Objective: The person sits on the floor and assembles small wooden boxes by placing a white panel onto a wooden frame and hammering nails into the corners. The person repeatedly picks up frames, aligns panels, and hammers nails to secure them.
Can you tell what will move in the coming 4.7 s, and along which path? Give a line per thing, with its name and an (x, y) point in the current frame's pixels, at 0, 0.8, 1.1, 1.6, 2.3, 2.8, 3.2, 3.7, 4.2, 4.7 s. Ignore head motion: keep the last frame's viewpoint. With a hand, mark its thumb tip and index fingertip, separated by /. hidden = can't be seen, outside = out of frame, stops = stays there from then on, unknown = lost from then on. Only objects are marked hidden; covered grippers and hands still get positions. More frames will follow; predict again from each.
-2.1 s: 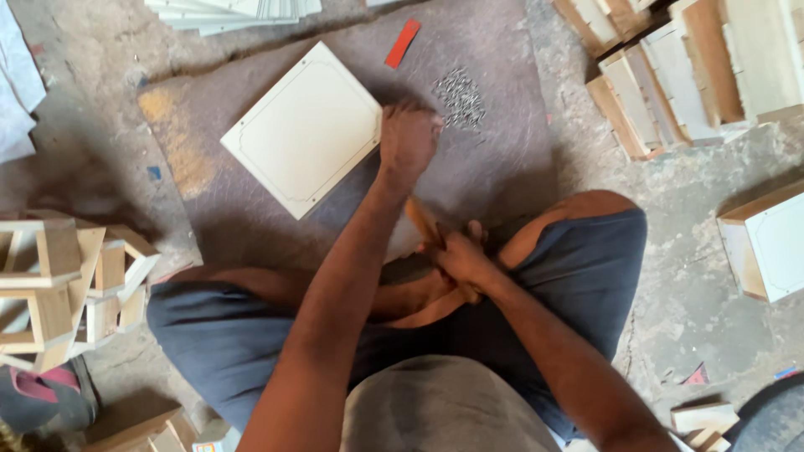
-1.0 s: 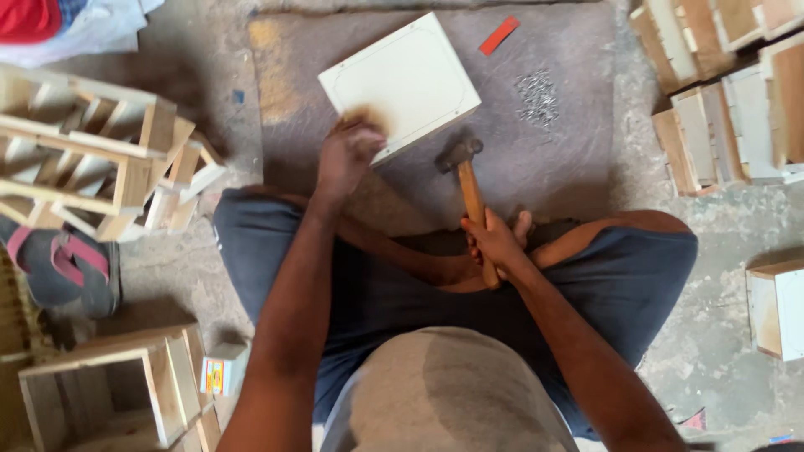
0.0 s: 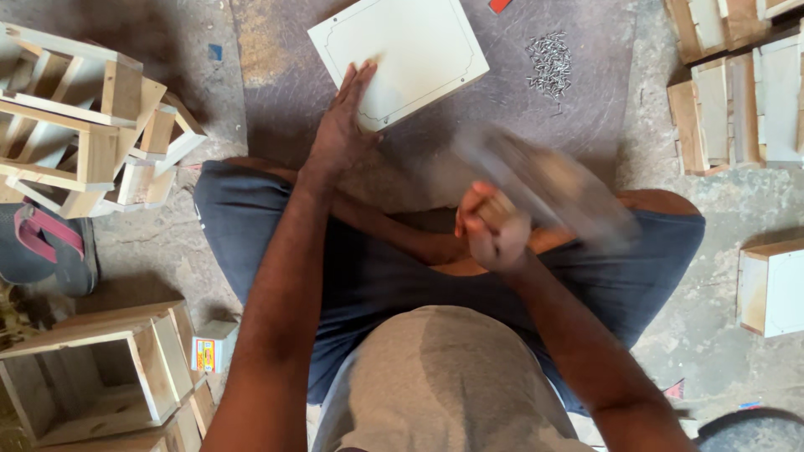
hammer with wooden handle: (528, 195) (478, 150) (451, 196) (457, 203) (464, 213) (464, 213) (464, 213) (439, 210) (424, 236) (419, 208)
wooden box with white panel: (400, 56) (400, 43) (415, 83) (464, 171) (790, 304) outside stops
left hand: (380, 142)/(374, 73) (383, 129)/(369, 71) (407, 56)/(373, 21) (447, 200)/(424, 125) (554, 251)/(553, 201) (446, 222)/(442, 193) (429, 240)/(422, 230) (474, 274)/(478, 260) (482, 286)/(488, 275) (467, 305)/(476, 296)
right hand: (460, 207)/(464, 179) (465, 184)/(469, 188) (450, 209)/(455, 222) (516, 204)/(525, 178) outside outside outside (460, 264)/(448, 233) (441, 280)/(431, 253) (444, 254)/(436, 227)

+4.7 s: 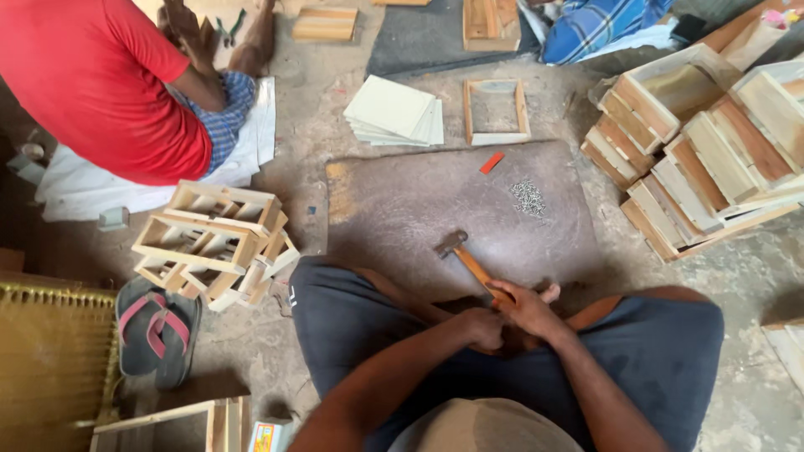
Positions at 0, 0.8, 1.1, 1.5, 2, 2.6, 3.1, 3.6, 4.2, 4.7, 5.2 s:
hammer with wooden handle: (475, 267) (507, 283) (507, 283) (507, 283) (507, 283) (673, 206) (563, 259) (563, 147) (717, 228) (576, 258) (554, 270)
slatted wooden box frame: outside outside outside (746, 124) (469, 178) (435, 201) (451, 178) (464, 191) (460, 203) (461, 223) (465, 217)
left hand: (527, 349)/(534, 348) (337, 279)/(299, 273) unknown
right hand: (499, 303)/(489, 283) (558, 246)/(575, 216) (793, 147)/outside (761, 182)/(780, 176) (518, 278)/(535, 243) (578, 219)/(580, 202) (546, 287)/(550, 286) (564, 188)/(573, 187) (618, 223)/(618, 216) (565, 282)/(571, 286) (557, 292)/(566, 271)

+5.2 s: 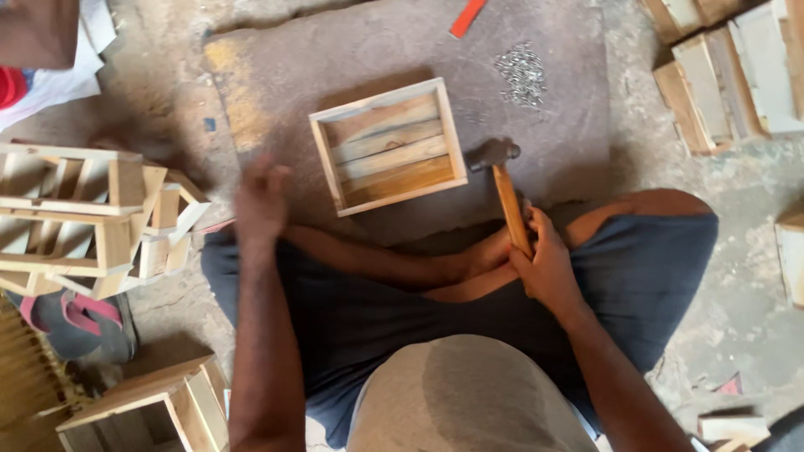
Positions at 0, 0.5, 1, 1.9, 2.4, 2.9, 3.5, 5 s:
hammer with wooden handle: (509, 203) (490, 215) stops
slatted wooden box frame: (388, 147) (382, 157) (362, 156) (353, 173) (347, 154) (346, 146) (345, 143) hidden
white panel with line border: outside outside outside (335, 160) (343, 139) (343, 125) (346, 124) (339, 133)
left hand: (287, 157)/(283, 151) (327, 169)/(300, 131) (315, 148)/(289, 116) (302, 185)/(276, 149) (301, 193)/(301, 174) (327, 146)/(301, 121) (372, 77)/(371, 65) (381, 145)/(383, 140)
right hand: (510, 245)/(523, 211) (442, 200)/(448, 168) outside (418, 205)/(406, 184) (410, 179)/(409, 152) (407, 169)/(405, 143) (408, 174)/(407, 148) (410, 175)/(405, 148)

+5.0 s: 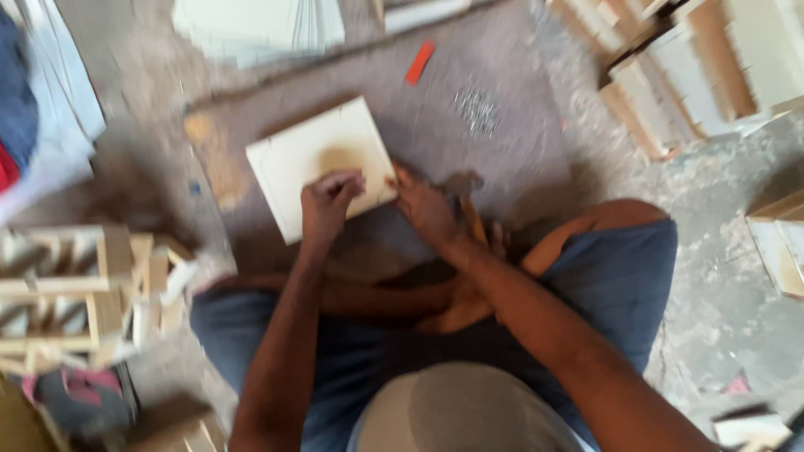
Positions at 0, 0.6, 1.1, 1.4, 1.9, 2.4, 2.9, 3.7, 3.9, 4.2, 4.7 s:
hammer with wooden handle: (475, 226) (469, 233) (424, 217) (462, 216) (472, 201) (438, 240) (442, 256) (442, 239) (442, 242) (436, 250) (388, 228)
white panel with line border: (322, 168) (316, 171) (316, 170) (319, 170) (317, 169) (339, 149) (337, 144) (337, 144) (337, 144) (337, 157) (341, 143)
left hand: (362, 177)/(364, 171) (374, 203)/(372, 198) (374, 203)/(373, 197) (372, 210)/(369, 160) (368, 219)/(357, 163) (331, 217)/(317, 191) (461, 179)/(467, 176) (345, 200)/(350, 187) (283, 212)/(280, 198) (332, 218)/(329, 213) (345, 216)/(340, 211)
right hand: (395, 202)/(388, 177) (448, 237)/(471, 193) (430, 251)/(439, 230) (445, 251)/(452, 237) (461, 241)/(466, 237) (440, 267)/(454, 267) (432, 272)/(447, 256) (434, 261)/(447, 252) (447, 262)/(444, 264) (436, 278)/(440, 280) (404, 265)/(407, 247)

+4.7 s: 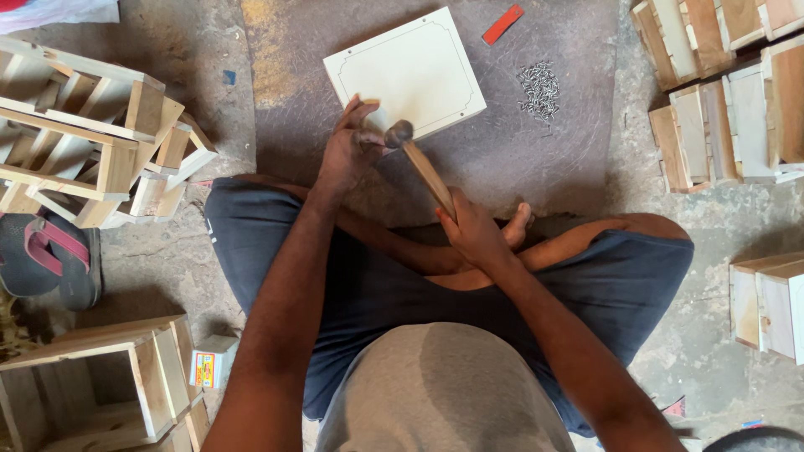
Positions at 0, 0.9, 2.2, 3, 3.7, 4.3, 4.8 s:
hammer with wooden handle: (428, 176) (453, 183) (453, 177) (464, 205) (510, 179) (475, 125) (517, 116)
slatted wooden box frame: hidden hidden hidden (457, 97) (405, 95) (407, 91) (399, 86)
white panel with line border: (404, 78) (407, 86) (403, 92) (451, 126) (411, 134) (413, 126) (404, 127)
left hand: (385, 154)/(383, 147) (387, 155)/(390, 145) (378, 163)/(375, 105) (509, 142)/(539, 72) (389, 145)/(381, 60) (396, 133)/(369, 76) (389, 136)/(357, 75)
right hand: (441, 212)/(445, 198) (452, 223)/(457, 205) (453, 201)/(469, 181) (455, 220)/(463, 232) (500, 219)/(502, 214) (489, 187)/(498, 170) (526, 170)/(537, 167)

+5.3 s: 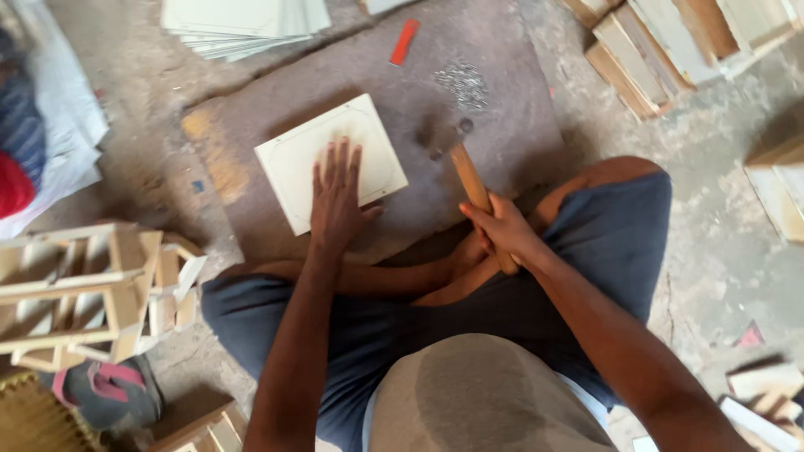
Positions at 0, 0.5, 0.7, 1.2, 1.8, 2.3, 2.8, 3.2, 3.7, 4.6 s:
hammer with wooden handle: (470, 182) (456, 204) (465, 206) (458, 214) (450, 227) (452, 217) (447, 183) (428, 184) (455, 227) (444, 216)
left hand: (381, 209)/(350, 149) (399, 188)/(369, 135) (409, 178)/(381, 131) (451, 124)/(447, 123) (361, 195)/(358, 190) (391, 183)/(390, 177) (392, 189)/(385, 159) (386, 191)/(372, 140) (447, 140)/(443, 135) (458, 150)/(460, 141)
right hand: (463, 207)/(472, 215) (451, 222)/(463, 236) (453, 223)/(468, 236) (450, 222)/(453, 233) (443, 227)/(443, 232) (450, 235)/(460, 237) (451, 214)/(455, 197) (444, 214)/(453, 198) (457, 251)/(460, 258) (448, 241)/(460, 243)

